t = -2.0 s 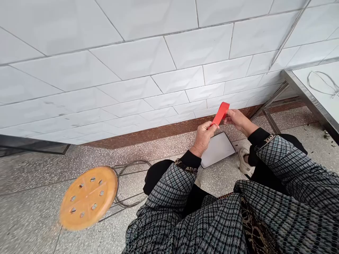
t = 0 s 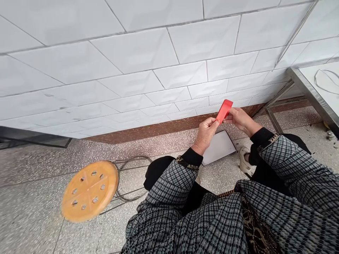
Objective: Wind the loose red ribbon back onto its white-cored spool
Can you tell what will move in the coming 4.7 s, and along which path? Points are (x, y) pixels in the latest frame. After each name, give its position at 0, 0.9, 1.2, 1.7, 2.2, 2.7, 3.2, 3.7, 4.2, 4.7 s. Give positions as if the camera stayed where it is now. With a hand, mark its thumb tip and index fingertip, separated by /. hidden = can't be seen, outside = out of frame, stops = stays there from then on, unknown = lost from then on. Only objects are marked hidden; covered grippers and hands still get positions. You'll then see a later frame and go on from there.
red ribbon spool: (226, 108) (222, 116) (222, 115) (225, 110) (223, 114) (223, 115) (221, 115) (226, 109) (225, 111) (225, 118)
left hand: (222, 119)/(219, 125) (222, 123)/(220, 117) (223, 121)/(219, 118) (222, 118)/(221, 125) (222, 123)/(218, 118) (224, 123)/(220, 117) (223, 121)/(219, 117) (224, 121)/(222, 127) (224, 121)/(219, 128) (223, 128)/(220, 120)
right hand: (223, 109)/(223, 112) (216, 119)/(219, 121) (220, 117)/(222, 114) (221, 113)/(222, 115) (217, 116)/(219, 119) (216, 117)/(218, 121) unknown

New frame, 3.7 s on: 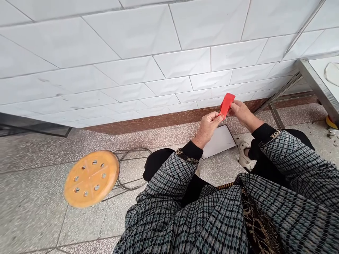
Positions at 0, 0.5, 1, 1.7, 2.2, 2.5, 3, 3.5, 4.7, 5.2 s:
red ribbon spool: (228, 102) (227, 104) (226, 111) (225, 109) (223, 116) (222, 122) (231, 111) (225, 109) (230, 102) (228, 105)
left hand: (226, 114)/(223, 120) (226, 114)/(221, 121) (224, 122)/(222, 113) (224, 117)/(220, 112) (217, 107)/(216, 115) (213, 103)/(213, 110) (207, 113)/(205, 114) (223, 118)/(222, 108) (227, 113)/(224, 117) (228, 112)/(227, 121)
right hand: (223, 102)/(226, 105) (221, 105)/(224, 110) (218, 110)/(221, 114) (221, 111)/(220, 108) (227, 116)/(225, 109) (224, 124)/(221, 117) (225, 110)/(222, 107) (221, 111)/(221, 107) (231, 104)/(228, 102) (227, 108)/(226, 107)

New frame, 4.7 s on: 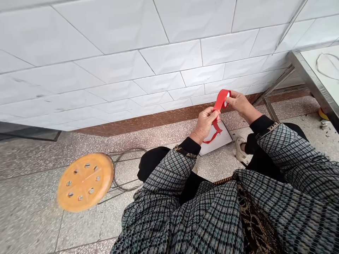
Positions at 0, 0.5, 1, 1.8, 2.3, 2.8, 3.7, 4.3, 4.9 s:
red ribbon spool: (224, 98) (222, 100) (223, 100) (223, 104) (221, 105) (220, 104) (222, 101) (224, 106) (219, 108)
left hand: (221, 109)/(218, 114) (222, 108)/(221, 117) (220, 106)/(221, 115) (221, 114)/(218, 105) (224, 114)/(219, 106) (221, 111)/(217, 106) (221, 110)/(218, 117) (222, 118)/(220, 107) (221, 115)/(217, 109)
right hand: (225, 100)/(222, 97) (221, 104)/(221, 103) (220, 103)/(220, 105) (216, 103)/(216, 107) (214, 103)/(215, 110) (216, 104)/(220, 100) (219, 104)/(219, 105) (216, 107)/(217, 111) (215, 111)/(217, 106)

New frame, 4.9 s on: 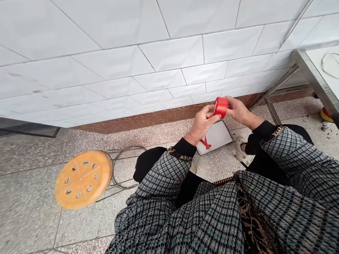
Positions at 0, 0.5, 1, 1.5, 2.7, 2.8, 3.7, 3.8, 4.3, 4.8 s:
red ribbon spool: (220, 107) (224, 98) (223, 100) (224, 98) (220, 106) (220, 107) (223, 102) (223, 103) (222, 106) (220, 108)
left hand: (222, 115)/(218, 109) (218, 107)/(217, 115) (224, 109)/(220, 119) (222, 110)/(217, 117) (221, 114)/(219, 106) (220, 114)/(218, 106) (221, 112)/(215, 120) (220, 112)/(215, 117) (224, 117)/(220, 106) (224, 116)/(218, 107)
right hand: (216, 111)/(218, 105) (225, 103)/(227, 99) (217, 102)/(219, 106) (217, 101)/(219, 105) (214, 107)/(217, 114) (214, 109)/(217, 109) (218, 103)/(219, 108) (217, 103)/(218, 109) (214, 102)/(217, 115) (216, 110)/(218, 105)

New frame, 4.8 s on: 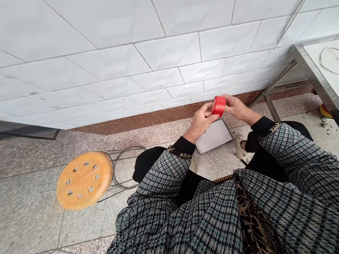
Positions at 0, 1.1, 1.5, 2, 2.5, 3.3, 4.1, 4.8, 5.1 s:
red ribbon spool: (219, 106) (221, 104) (217, 106) (222, 99) (221, 100) (216, 101) (215, 105) (213, 106) (218, 97)
left hand: (222, 114)/(216, 105) (221, 114)/(218, 105) (219, 110)/(215, 108) (216, 106)/(215, 114) (223, 108)/(220, 118) (212, 114)/(213, 121) (215, 115)/(210, 109) (215, 112)/(210, 107) (212, 107)/(211, 113)
right hand: (214, 108)/(216, 103) (213, 104)/(216, 110) (212, 109)/(215, 106) (222, 102)/(223, 101) (216, 102)/(216, 105) (215, 104)/(216, 104) (210, 107)/(212, 108) (210, 108)/(213, 103) (216, 99)/(218, 101)

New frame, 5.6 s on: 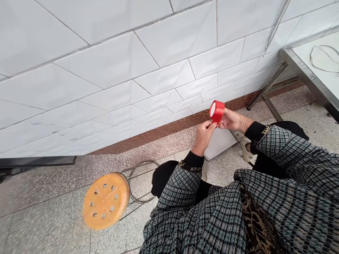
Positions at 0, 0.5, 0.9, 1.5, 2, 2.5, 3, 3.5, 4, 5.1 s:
red ribbon spool: (217, 111) (217, 116) (214, 117) (217, 107) (217, 113) (215, 116) (215, 111) (216, 111) (218, 109) (215, 116)
left hand: (218, 122)/(216, 129) (218, 125)/(214, 115) (217, 124)/(212, 116) (215, 120)/(216, 126) (216, 122)/(213, 121) (217, 123)/(212, 117) (212, 118)/(210, 121) (217, 119)/(217, 126) (220, 121)/(219, 130) (218, 123)/(213, 116)
right hand: (212, 111)/(214, 115) (210, 114)/(214, 122) (212, 118)/(212, 114) (217, 109)/(217, 110) (210, 115)/(215, 117) (209, 119)/(212, 121) (220, 113)/(218, 108) (211, 113)/(215, 115) (211, 110)/(217, 113) (211, 118)/(212, 116)

